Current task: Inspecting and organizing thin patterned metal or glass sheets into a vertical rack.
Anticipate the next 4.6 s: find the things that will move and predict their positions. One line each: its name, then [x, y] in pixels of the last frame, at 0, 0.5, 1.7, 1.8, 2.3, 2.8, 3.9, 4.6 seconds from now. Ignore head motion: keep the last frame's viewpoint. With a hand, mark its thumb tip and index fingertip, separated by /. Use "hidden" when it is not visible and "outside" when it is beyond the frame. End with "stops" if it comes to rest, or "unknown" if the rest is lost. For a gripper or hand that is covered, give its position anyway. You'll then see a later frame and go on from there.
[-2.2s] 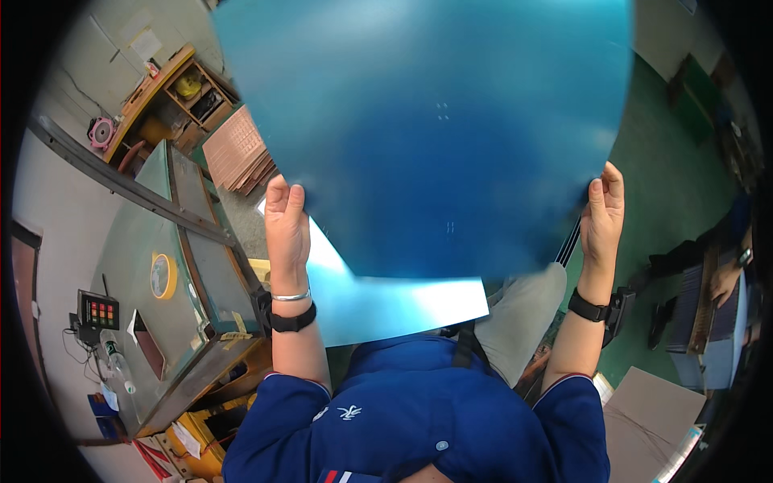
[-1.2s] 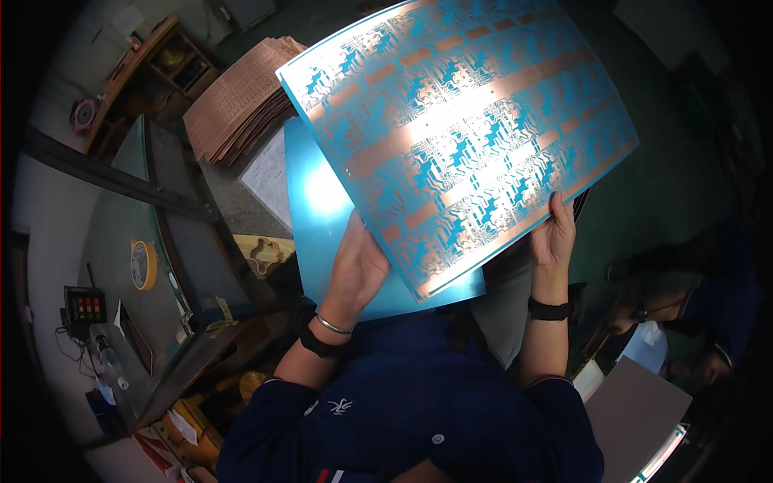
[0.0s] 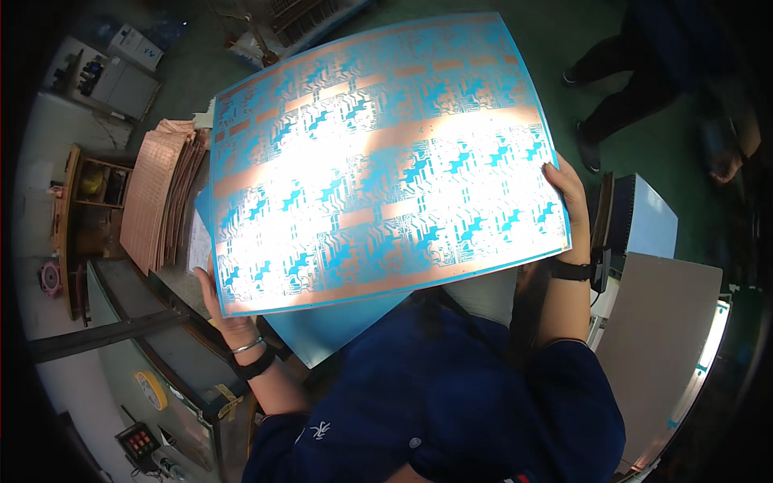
blue sheet with copper circuit pattern: [380, 163] [313, 117] [380, 102] [455, 82] [534, 106] [510, 109] [504, 97] [504, 105]
blue sheet with copper circuit pattern: [320, 316] [320, 316] [320, 316] [320, 316] [312, 227] [309, 229] stops
left hand: [198, 266]/[220, 240] [286, 245]/[273, 213] [255, 230]/[248, 209] [267, 231]/[257, 214] [277, 291]/[248, 281] [263, 307]/[246, 313] [262, 312]/[269, 316] [257, 319]/[265, 319]
right hand: [547, 167]/[527, 147] [474, 189]/[456, 180] [532, 199]/[522, 175] [569, 175]/[571, 150] [558, 149]/[567, 135] [524, 140]/[530, 122] [516, 114]/[521, 90] [520, 125]/[531, 97]

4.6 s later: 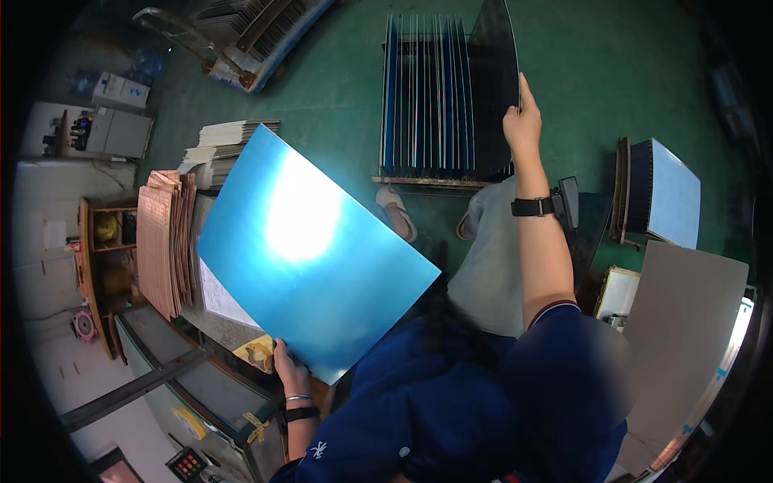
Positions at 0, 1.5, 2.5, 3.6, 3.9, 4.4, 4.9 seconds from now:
blue sheet with copper circuit pattern: [312, 251] [269, 278] [162, 312] [289, 285] [312, 276] [325, 248] [329, 237]
left hand: [277, 340]/[284, 339] [287, 332]/[293, 334] [216, 344]/[222, 306] [216, 317]/[211, 306] [248, 315]/[219, 289] [246, 302]/[251, 268] [255, 315]/[256, 276]
right hand: [515, 107]/[523, 74] [393, 218]/[395, 209] [418, 189]/[408, 156] [555, 115]/[548, 99] [517, 102]/[492, 104] [501, 136]/[473, 138] [497, 170]/[467, 168]

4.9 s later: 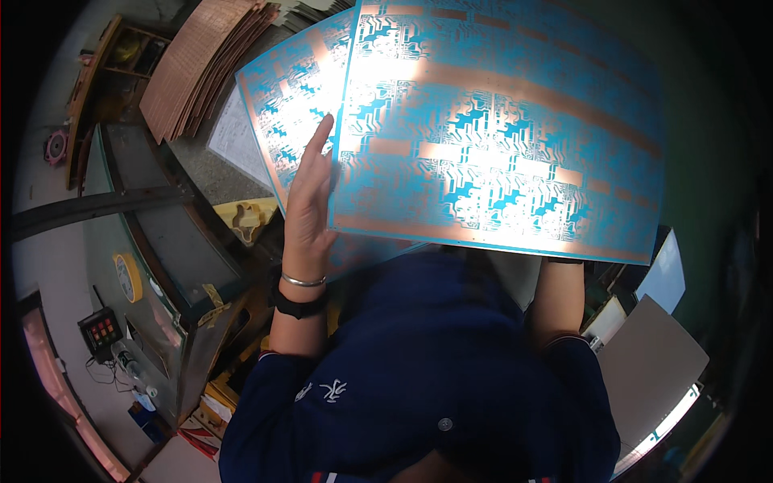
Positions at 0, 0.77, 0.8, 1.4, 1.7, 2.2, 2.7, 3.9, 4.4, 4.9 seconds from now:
blue sheet with copper circuit pattern: [501, 111] [492, 100] [492, 98] [457, 64] [420, 55] [430, 94] [434, 90] [458, 57] [479, 59] [485, 48]
left hand: [323, 154]/[333, 119] [310, 175]/[307, 145] [306, 176]/[303, 146] [336, 178]/[323, 136] [391, 202]/[377, 156] [306, 158]/[286, 122] [287, 162]/[266, 129] [294, 146]/[291, 112] [265, 157]/[257, 126] [337, 145]/[347, 127]
right hand: [594, 160]/[578, 144] [633, 170]/[619, 150] [635, 170]/[622, 150] [607, 145]/[594, 125] [599, 147]/[588, 124] [616, 160]/[602, 136] [608, 165]/[598, 138] [611, 163]/[612, 133] [610, 177]/[611, 141] [483, 207]/[492, 161]

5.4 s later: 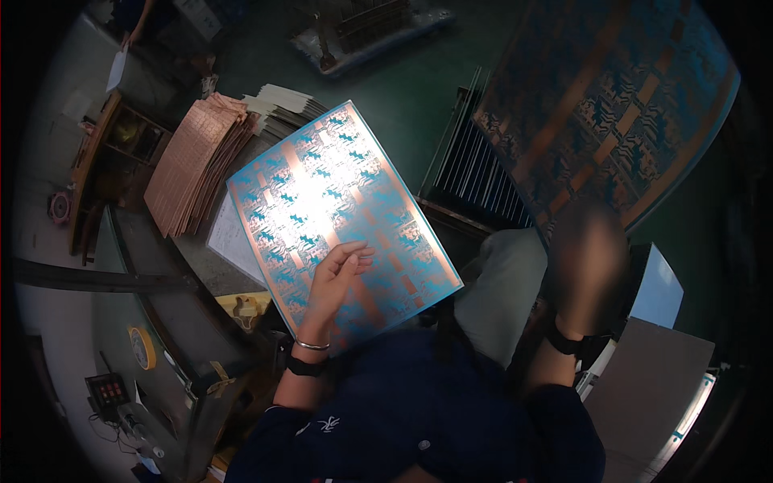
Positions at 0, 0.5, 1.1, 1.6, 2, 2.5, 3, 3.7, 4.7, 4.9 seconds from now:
blue sheet with copper circuit pattern: [598, 103] [583, 162] [585, 175] [544, 167] [549, 156] [542, 169] hidden hidden hidden hidden
blue sheet with copper circuit pattern: hidden hidden hidden hidden hidden hidden hidden [525, 137] [359, 209] [356, 230]
blue sheet with copper circuit pattern: hidden hidden hidden hidden hidden hidden hidden [530, 122] [284, 243] [279, 267]
left hand: [358, 256]/[368, 245] [380, 258]/[388, 253] [365, 258]/[374, 254] [362, 256]/[371, 254] [360, 258]/[367, 254] [361, 257]/[370, 253] [360, 260]/[369, 257] [366, 259]/[373, 253] [335, 282]/[319, 250] [315, 294]/[306, 268]
right hand: [597, 219]/[593, 217] [587, 212]/[599, 201] [594, 212]/[607, 198] [550, 203]/[559, 185] [547, 186]/[564, 163] [527, 194]/[538, 176] [500, 199]/[518, 184] [528, 172]/[528, 177] [381, 340]/[375, 311] [465, 223]/[462, 201]

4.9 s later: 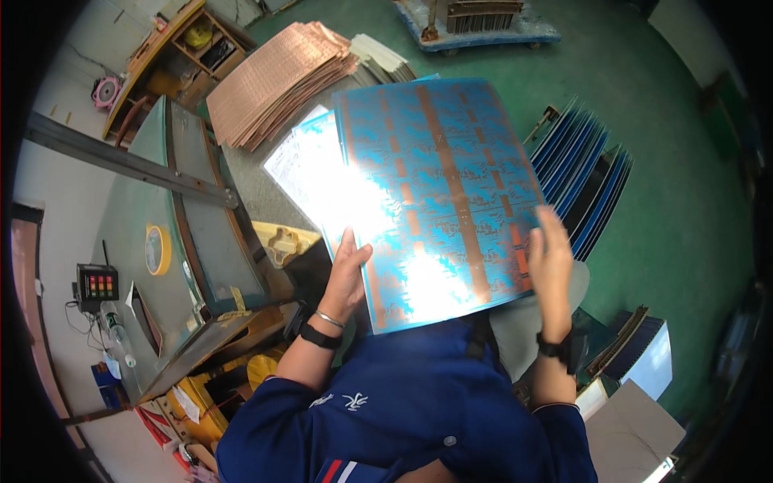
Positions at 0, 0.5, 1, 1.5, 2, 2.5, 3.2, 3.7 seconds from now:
blue sheet with copper circuit pattern: [437, 199] [425, 198] [427, 195] [426, 199] [426, 200] [439, 199] [474, 148] [502, 151]
left hand: [371, 247]/[368, 218] [348, 238]/[349, 226] [343, 241]/[345, 226] [340, 245]/[342, 229] [326, 231]/[330, 218] [315, 223]/[317, 211] [334, 211]/[363, 185] [355, 202]/[354, 180]
right hand: [539, 231]/[544, 210] [524, 249]/[525, 241] [530, 252]/[528, 244] [539, 251]/[530, 238] [553, 251]/[529, 237] [566, 248]/[536, 228] [545, 241]/[539, 218] [592, 267]/[598, 242]

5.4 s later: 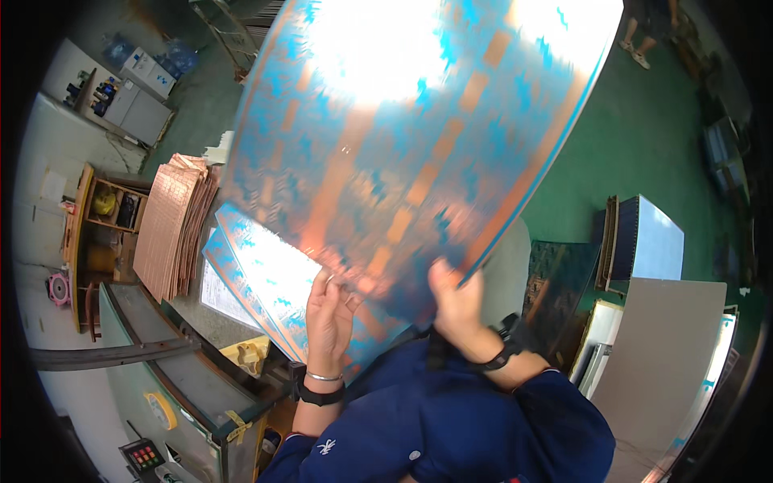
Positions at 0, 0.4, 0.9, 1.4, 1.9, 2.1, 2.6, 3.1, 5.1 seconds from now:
blue sheet with copper circuit pattern: [405, 133] [544, 122] [502, 140] [500, 140] [502, 144] [502, 141] [499, 141] [501, 135] hidden
blue sheet with copper circuit pattern: [308, 278] [308, 278] [308, 278] [308, 278] [308, 278] [308, 278] [308, 278] [308, 278] [351, 155]
left hand: [326, 286]/[330, 262] [313, 285]/[317, 274] [291, 309]/[286, 295] [288, 320]/[279, 305] [285, 324]/[276, 308] [280, 325]/[271, 311] [277, 328]/[267, 312] [275, 327]/[266, 312] [307, 295]/[300, 268]
right hand: [438, 265]/[440, 240] [560, 178]/[569, 161] [520, 181]/[527, 161] [516, 171]/[523, 150] [521, 175]/[527, 155] [522, 176]/[529, 156] [518, 172]/[525, 150] [515, 158]/[521, 133] [462, 232]/[451, 200]

